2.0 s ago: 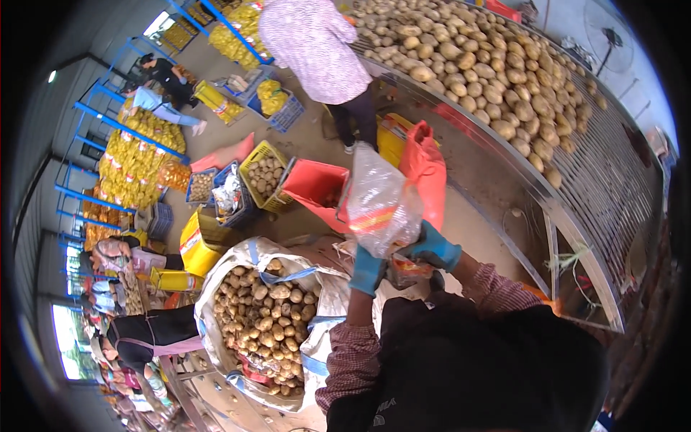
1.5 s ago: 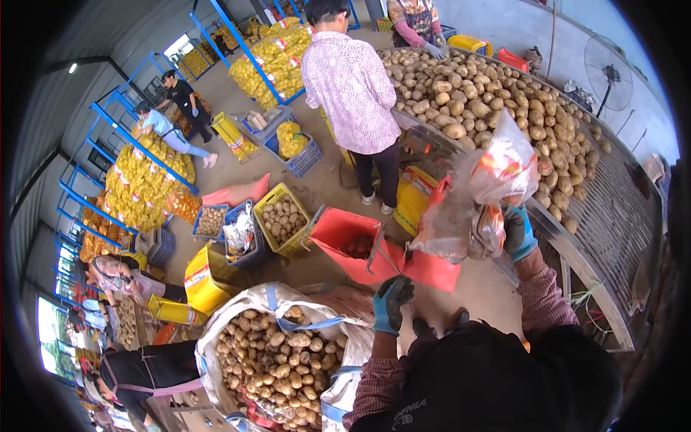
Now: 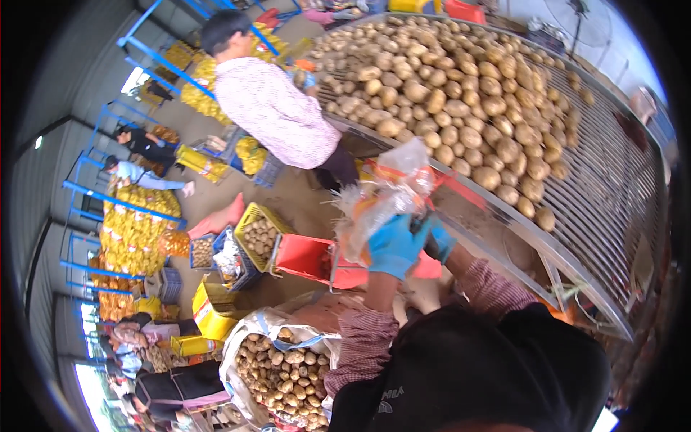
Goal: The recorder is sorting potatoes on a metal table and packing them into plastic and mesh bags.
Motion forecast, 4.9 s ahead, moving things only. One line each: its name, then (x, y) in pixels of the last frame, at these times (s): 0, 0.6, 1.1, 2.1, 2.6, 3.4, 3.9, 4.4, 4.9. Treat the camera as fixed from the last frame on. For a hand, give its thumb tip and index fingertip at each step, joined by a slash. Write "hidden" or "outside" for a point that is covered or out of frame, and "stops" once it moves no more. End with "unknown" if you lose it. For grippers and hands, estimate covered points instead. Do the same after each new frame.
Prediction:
bundle of crumpled clear plastic bags: (387, 200) (401, 194) (385, 210) (523, 290) (436, 201) (394, 253) (395, 267) (453, 307) (500, 359)
red woven sack: (423, 262) (423, 262) (423, 262) (416, 232) (407, 270) (404, 270) (400, 272) (448, 293) (494, 332)
left hand: (430, 223)/(413, 215) (372, 236)/(356, 224) (381, 240)/(370, 231) (392, 187)/(390, 189) (379, 240)/(377, 237) (372, 281)/(369, 280) (386, 272)/(385, 269) (450, 269)/(452, 265) (519, 317)/(518, 315)
right hand: (405, 213)/(400, 207) (430, 189)/(413, 187) (419, 223)/(405, 207) (498, 307)/(500, 298) (420, 225)/(421, 218) (399, 261)/(404, 242) (423, 272)/(425, 273) (470, 343)/(469, 343) (491, 396)/(488, 393)

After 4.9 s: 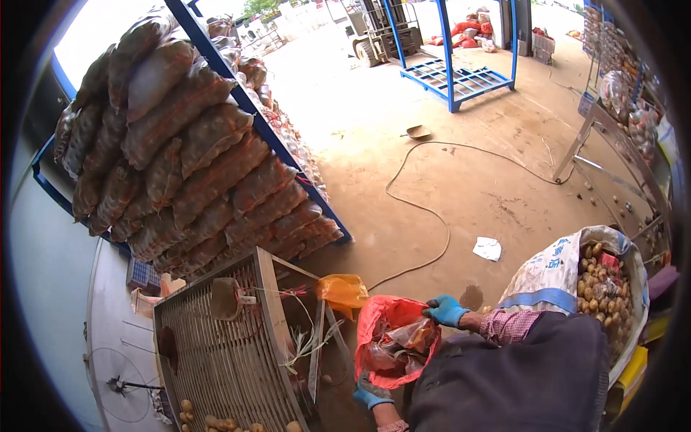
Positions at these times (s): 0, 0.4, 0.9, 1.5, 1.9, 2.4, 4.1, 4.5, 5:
bundle of crumpled clear plastic bags: (399, 347) (400, 317) (419, 308) (399, 271) (380, 259) (364, 209) (334, 187) stops
red woven sack: (396, 340) (397, 311) (414, 299) (390, 258) (370, 247) (354, 197) (334, 185) stops
left hand: (365, 372)/(365, 372) (359, 333)/(356, 335) (376, 310)/(375, 308) (357, 276)/(357, 276) (345, 269)/(343, 268) (332, 209)/(331, 209) (315, 295)/(315, 298) (259, 305)/(248, 323) (247, 293)/(238, 299)
right hand: (423, 313)/(424, 314) (434, 285)/(434, 289) (458, 284)/(457, 286) (428, 233)/(429, 239) (407, 215)/(409, 219) (390, 171)/(390, 174) (355, 175)/(358, 178) (370, 187)/(373, 192) (287, 247)/(288, 253)

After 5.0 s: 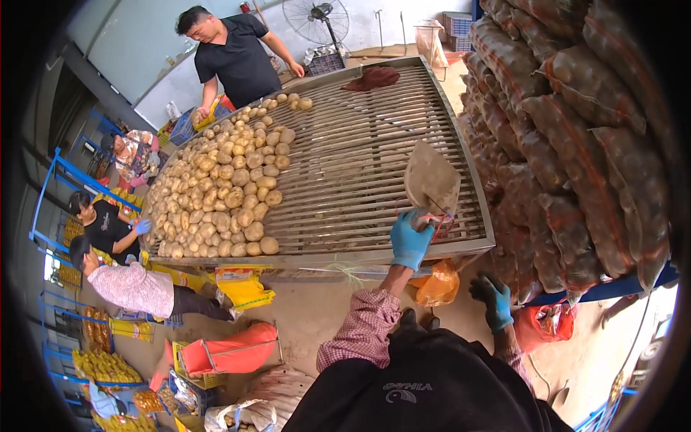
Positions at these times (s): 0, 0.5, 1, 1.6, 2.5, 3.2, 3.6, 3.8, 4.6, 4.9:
dirty white plastic scoop: (432, 181) (423, 216) (421, 200) (342, 237) (352, 199) (434, 205) stops
red plastic string: (441, 221) (441, 221) (441, 221) (400, 237) (515, 175) (457, 182) (446, 234) stops
left hand: (429, 225)/(422, 210) (427, 266)/(422, 256) (430, 284)/(431, 277) (351, 265)/(357, 261) (343, 230)/(342, 221) (421, 217)/(423, 217) (366, 219)/(368, 217) (318, 238)/(321, 235) (218, 248)/(219, 245) (224, 220)/(222, 212)
right hand: (485, 281)/(479, 275) (428, 252)/(419, 255) (436, 230)/(429, 232) (399, 257)/(396, 268) (577, 108)/(565, 95) (486, 146)/(483, 149) (466, 171)/(451, 144) (406, 136)/(387, 94) (254, 223)/(251, 201) (260, 229)/(260, 201)

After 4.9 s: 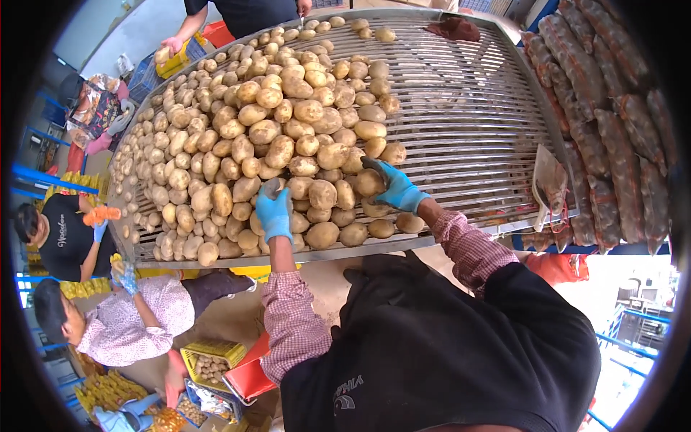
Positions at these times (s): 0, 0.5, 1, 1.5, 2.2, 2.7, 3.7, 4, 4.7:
oval pale potato: (299, 188) (298, 195) (292, 202) (285, 188) hidden hidden hidden hidden hidden
left hand: (289, 192)/(278, 179) (306, 210)/(286, 186) (303, 211)/(278, 197) (290, 190)/(270, 179) (280, 153)/(263, 136) (263, 141)/(240, 124) (182, 159)/(163, 155) (251, 148)/(234, 137) (208, 182)/(190, 177)
right hand: (370, 202)/(362, 160) (368, 206)/(360, 166) (362, 172)/(356, 141) (325, 153)/(326, 117) (282, 129)/(274, 110) (316, 186)/(302, 158) (313, 186)/(305, 152) (293, 161)/(294, 129) (225, 169)/(219, 137)

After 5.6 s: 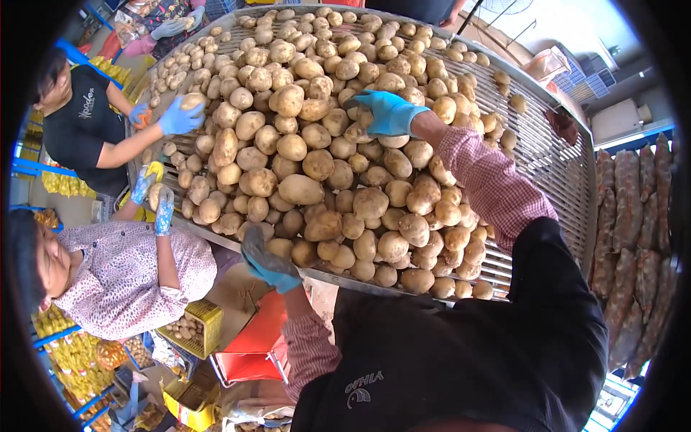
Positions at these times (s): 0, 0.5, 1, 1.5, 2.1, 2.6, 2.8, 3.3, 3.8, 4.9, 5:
large round potato: hidden hidden hidden hidden hidden (275, 107) (253, 139) (244, 177) (237, 178) (249, 157) (248, 163)
left hand: (248, 244)/(246, 228) (320, 249)/(284, 246) (301, 227)/(270, 222) (255, 169)/(225, 170) (195, 133)/(170, 142) (192, 132)/(176, 134) (217, 150)/(206, 144) (240, 188)/(230, 162) (226, 173)/(221, 164) (228, 146)/(236, 138) (220, 156)/(235, 147)
right hand: (366, 131)/(348, 103) (280, 125)/(283, 77) (310, 200)/(307, 137) (260, 157)/(253, 103) (204, 122)/(199, 89) (278, 112)/(271, 92) (264, 152)/(256, 125) (261, 188)/(249, 159) (291, 193)/(283, 163) (347, 218)/(344, 202) (348, 219)/(344, 202)

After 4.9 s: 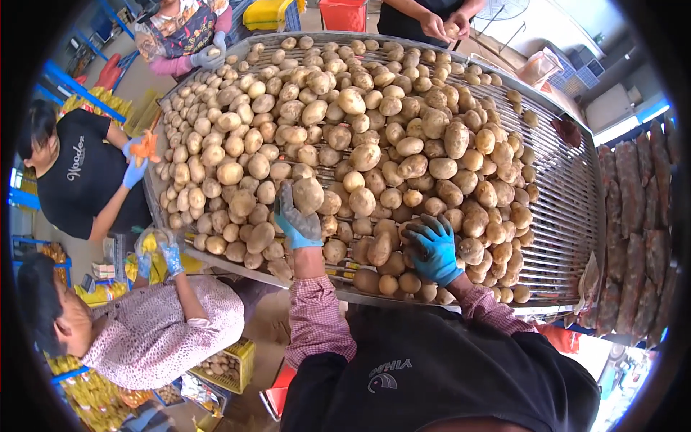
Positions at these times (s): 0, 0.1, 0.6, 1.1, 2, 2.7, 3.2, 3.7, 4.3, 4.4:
large round potato: (308, 195) (307, 202) (312, 224) (246, 235) hidden hidden hidden hidden hidden hidden
small brown potato: hidden hidden hidden hidden hidden hidden (335, 186) (440, 240) (462, 256) (467, 259)
left hand: (286, 185)/(290, 177) (278, 196)/(290, 186) (292, 219)/(302, 207) (253, 230)/(234, 223) (251, 210)/(233, 200) (328, 232)/(328, 205) (345, 189)/(340, 181) (453, 242)/(450, 228) (472, 248)/(465, 237) (477, 252)/(471, 241)
right hand: (410, 248)/(407, 233) (410, 248)/(407, 233) (411, 246)/(407, 233) (411, 246)/(408, 234) (412, 246)/(407, 234) (410, 245)/(407, 237) (409, 248)/(405, 234) (543, 294)/(552, 285) (579, 295)/(587, 293) (578, 292)/(589, 290)

